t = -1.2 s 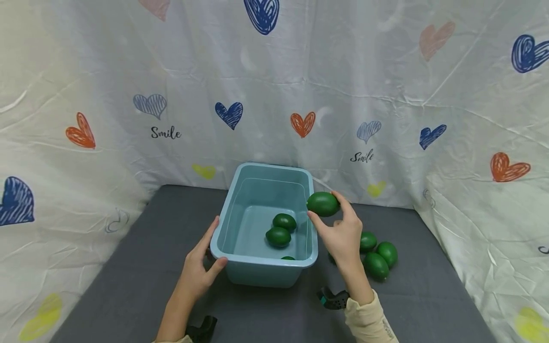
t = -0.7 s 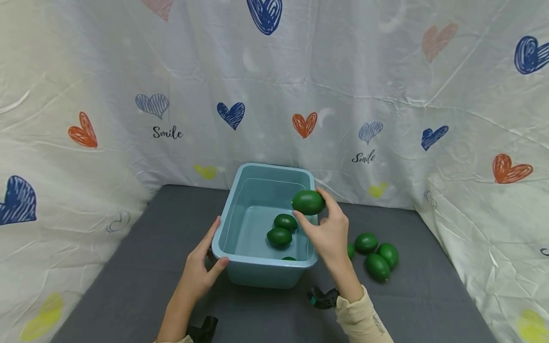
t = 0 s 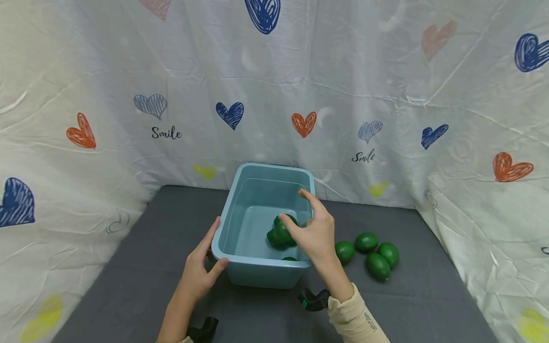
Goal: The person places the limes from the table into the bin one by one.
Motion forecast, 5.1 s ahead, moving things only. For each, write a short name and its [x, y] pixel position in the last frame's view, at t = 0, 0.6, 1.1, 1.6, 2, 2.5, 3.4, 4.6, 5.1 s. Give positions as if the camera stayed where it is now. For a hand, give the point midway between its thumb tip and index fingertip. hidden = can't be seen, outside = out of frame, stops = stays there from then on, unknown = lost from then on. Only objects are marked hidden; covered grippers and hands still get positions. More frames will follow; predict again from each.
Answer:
green lime: [283, 232] [251, 240] stops
right hand: [274, 201] [287, 201] [318, 204] [339, 210] [344, 218] [339, 230] [328, 243] [327, 247] [329, 242]

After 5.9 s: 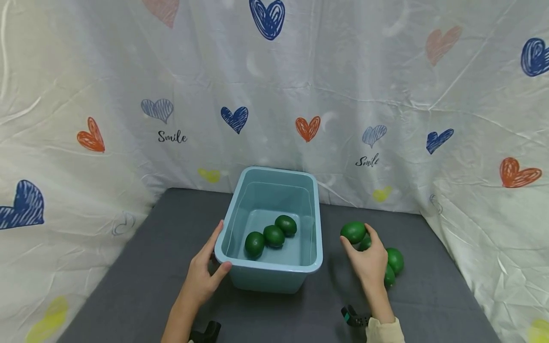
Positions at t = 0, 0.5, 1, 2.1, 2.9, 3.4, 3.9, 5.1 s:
green lime: [353, 232] [357, 224] [352, 223] [316, 222] [295, 241] stops
right hand: [336, 228] [339, 219] [333, 220] [299, 217] [291, 220] [298, 219] [320, 222] [363, 244]

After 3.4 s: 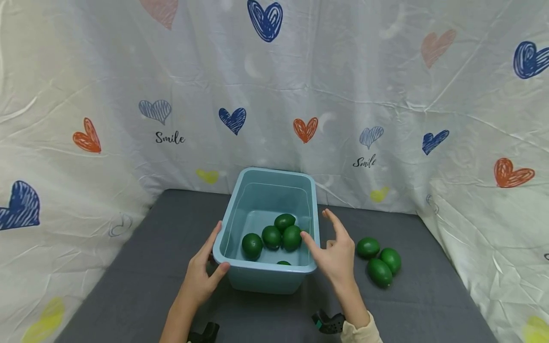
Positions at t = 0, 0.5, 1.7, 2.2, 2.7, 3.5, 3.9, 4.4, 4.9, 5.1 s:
green lime: [380, 272] [380, 272] [380, 272] [380, 272] [380, 272] [380, 271] [380, 271] [381, 267] [384, 260] [385, 256]
right hand: [296, 219] [318, 222] [360, 244] [366, 256] [364, 260] [361, 265] [361, 266] [362, 262] [364, 255] [365, 250]

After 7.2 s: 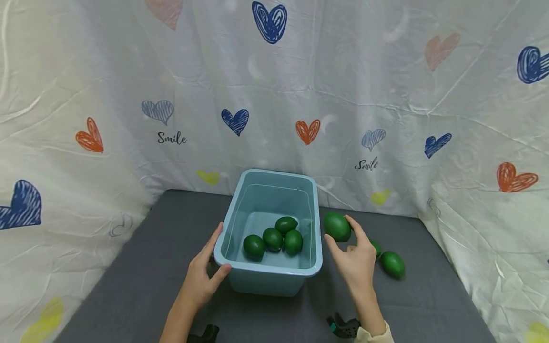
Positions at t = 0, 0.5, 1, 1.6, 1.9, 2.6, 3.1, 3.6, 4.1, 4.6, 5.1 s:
green lime: [337, 227] [320, 221] [308, 222] [270, 261] stops
right hand: [318, 224] [301, 219] [289, 219] [287, 219] [288, 219] [320, 222] [341, 231] [350, 238] [353, 243] stops

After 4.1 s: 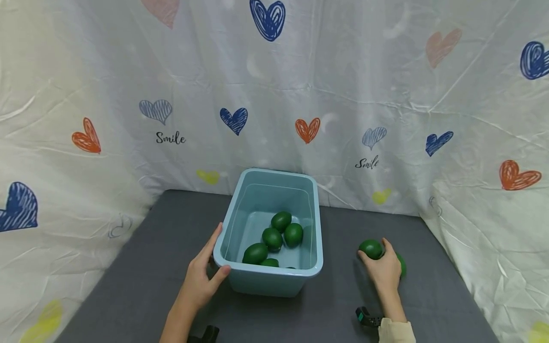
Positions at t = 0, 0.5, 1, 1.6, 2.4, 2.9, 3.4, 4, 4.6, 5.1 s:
green lime: [371, 250] [371, 250] [371, 251] [374, 244] [379, 220] [373, 218] [346, 219] [316, 220] [308, 222] [292, 253]
right hand: [354, 242] [353, 243] [351, 245] [353, 238] [358, 216] [350, 214] [325, 216] [299, 218] [291, 220] [290, 222]

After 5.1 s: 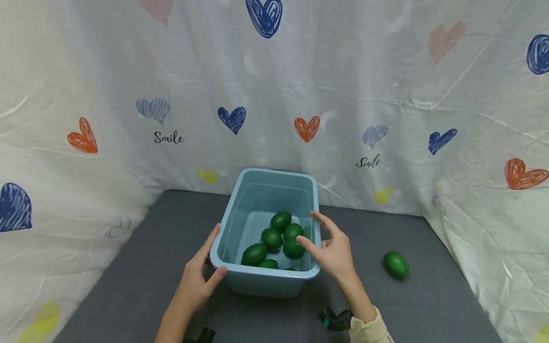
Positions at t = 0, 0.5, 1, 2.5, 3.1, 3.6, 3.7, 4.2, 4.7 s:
green lime: [396, 265] [396, 265] [396, 265] [396, 265] [396, 265] [396, 265] [397, 262] [400, 246] [400, 234]
right hand: [288, 223] [302, 223] [323, 232] [378, 261] [380, 261] [380, 260] [380, 258] [382, 244] [381, 232]

